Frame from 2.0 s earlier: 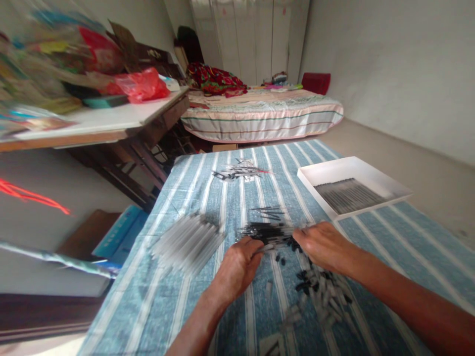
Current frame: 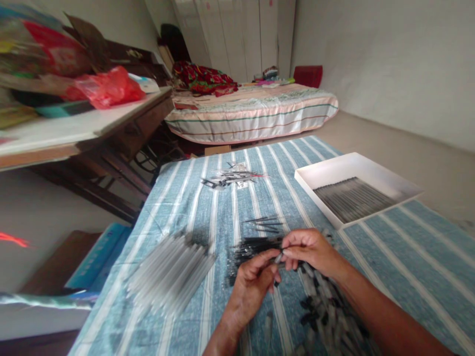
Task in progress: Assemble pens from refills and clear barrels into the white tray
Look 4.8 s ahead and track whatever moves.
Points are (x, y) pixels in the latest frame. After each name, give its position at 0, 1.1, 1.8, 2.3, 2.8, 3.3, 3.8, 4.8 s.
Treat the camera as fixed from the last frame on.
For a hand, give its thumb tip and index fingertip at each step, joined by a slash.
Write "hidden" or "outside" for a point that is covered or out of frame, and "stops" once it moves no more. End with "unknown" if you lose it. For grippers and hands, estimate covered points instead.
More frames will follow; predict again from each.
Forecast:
left hand: (278, 267)/(281, 255) (280, 268)/(287, 269) unknown
right hand: (283, 253)/(285, 253) (282, 255)/(282, 256) (278, 255)/(283, 260) (276, 257)/(281, 262) (278, 260)/(286, 265) (281, 260)/(292, 269) (282, 259)/(295, 268) (326, 231)/(329, 236)

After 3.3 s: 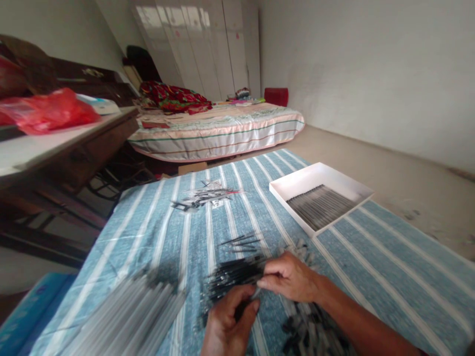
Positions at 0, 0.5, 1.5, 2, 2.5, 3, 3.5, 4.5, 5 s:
clear pen barrel: (255, 294) (258, 294) (250, 291) (252, 292) (261, 298) (265, 300) (264, 298) (236, 284) (237, 290)
clear and black pen cap: hidden hidden (303, 244) (295, 248) (277, 280) (274, 287) (274, 285) (288, 268) (284, 272)
left hand: (258, 300)/(260, 300) (258, 301)/(264, 301) (252, 298)/(249, 309) (254, 301)/(253, 313) (261, 308)/(264, 315) (264, 309)/(265, 323) (264, 309)/(265, 319) (244, 289)/(245, 299) (244, 290)/(244, 297)
right hand: (259, 286)/(272, 294) (261, 285)/(275, 293) (304, 243)/(307, 248) (291, 251)/(291, 256) (278, 286)/(279, 284) (276, 291)/(277, 288) (275, 287)/(275, 286) (287, 274)/(288, 277) (282, 280)/(285, 284)

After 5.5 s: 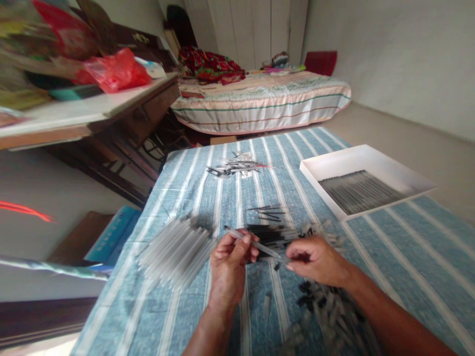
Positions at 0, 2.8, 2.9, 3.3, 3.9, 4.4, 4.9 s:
clear pen barrel: (254, 244) (361, 191) (361, 191) hidden hidden hidden hidden
right hand: (290, 266)/(294, 268) (360, 189)/(359, 190) (360, 189)/(359, 190) unknown

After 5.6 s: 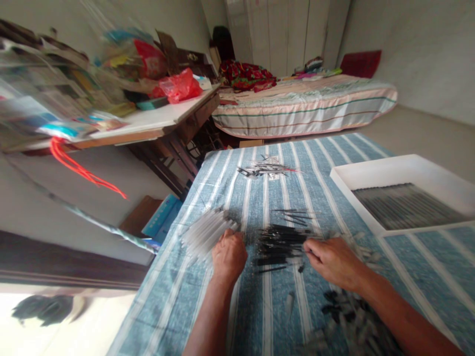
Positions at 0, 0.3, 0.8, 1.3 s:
left hand: (239, 243)/(241, 247) (252, 243)/(255, 246) (265, 250)/(266, 252) (274, 258)/(276, 262)
right hand: (312, 250)/(309, 255) (317, 243)/(313, 249) (320, 240)/(316, 246) (315, 244)/(312, 248)

